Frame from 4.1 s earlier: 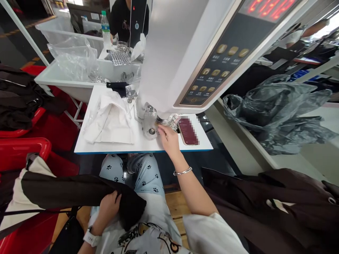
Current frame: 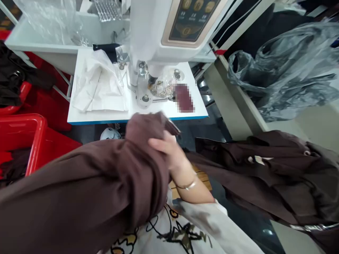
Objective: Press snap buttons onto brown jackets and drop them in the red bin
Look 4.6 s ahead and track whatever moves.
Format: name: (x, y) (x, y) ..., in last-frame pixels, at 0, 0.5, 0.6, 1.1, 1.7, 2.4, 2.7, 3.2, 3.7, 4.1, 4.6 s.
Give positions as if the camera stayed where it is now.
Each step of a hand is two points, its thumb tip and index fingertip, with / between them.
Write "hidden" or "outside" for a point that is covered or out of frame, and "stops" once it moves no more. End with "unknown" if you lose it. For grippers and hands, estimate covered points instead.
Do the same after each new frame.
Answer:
brown jacket: (111, 183) (109, 179) (128, 169) (126, 159) (128, 153) (144, 136) (144, 129) (142, 132) (142, 132) (141, 145) (138, 151)
right hand: (149, 141)/(141, 127) (128, 145)/(129, 137) (147, 140)/(148, 132) (146, 148)/(144, 151) (141, 141)/(142, 147) (152, 107)/(156, 112) (151, 94)/(151, 96) (149, 94)/(148, 94) (151, 92)/(149, 93) (162, 103)/(161, 102) (168, 101)/(167, 99)

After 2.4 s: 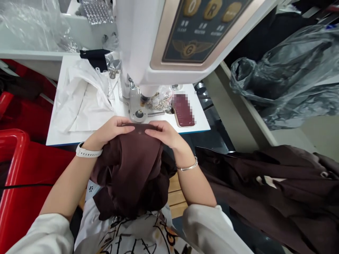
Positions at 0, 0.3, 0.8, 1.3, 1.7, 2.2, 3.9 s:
brown jacket: (135, 169) (136, 156) (135, 158) (135, 158) (134, 175) (132, 174) (131, 177)
left hand: (137, 129)/(136, 131) (139, 111)/(139, 111) (138, 109)/(139, 109) (138, 106)/(138, 110) (141, 161)/(137, 164) (139, 178)/(134, 182) (134, 176)/(132, 178)
right hand: (145, 131)/(151, 135) (144, 114)/(144, 115) (142, 111)/(141, 111) (145, 109)/(143, 109) (157, 121)/(156, 119) (165, 116)/(164, 113) (152, 93)/(152, 97)

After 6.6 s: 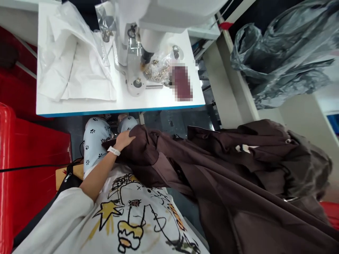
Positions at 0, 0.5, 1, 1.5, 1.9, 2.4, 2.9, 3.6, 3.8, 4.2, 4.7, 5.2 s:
brown jacket: (185, 169) (153, 164) (109, 157) (109, 156) (110, 157) (131, 148) (142, 114) (137, 111) stops

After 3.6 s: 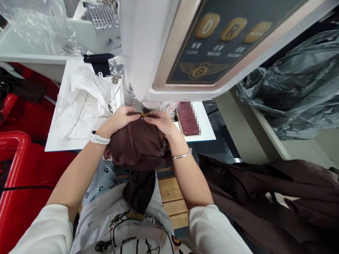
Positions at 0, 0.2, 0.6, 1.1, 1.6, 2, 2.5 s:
left hand: (141, 117)/(141, 116) (141, 117)/(141, 117) (141, 117)/(143, 113) (141, 117)/(144, 116) (141, 117)/(143, 116) (141, 117)/(144, 114) (140, 122)/(140, 124)
right hand: (145, 119)/(144, 119) (145, 119)/(144, 118) (148, 119)/(147, 113) (151, 124)/(145, 117) (147, 121)/(148, 124) (149, 120)/(149, 124) (150, 128)/(151, 133)

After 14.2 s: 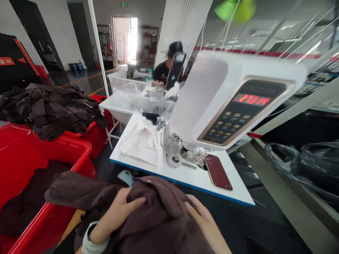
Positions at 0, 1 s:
left hand: (144, 198)/(143, 199) (158, 206)/(155, 205)
right hand: (183, 197)/(178, 193) (170, 201)/(172, 209)

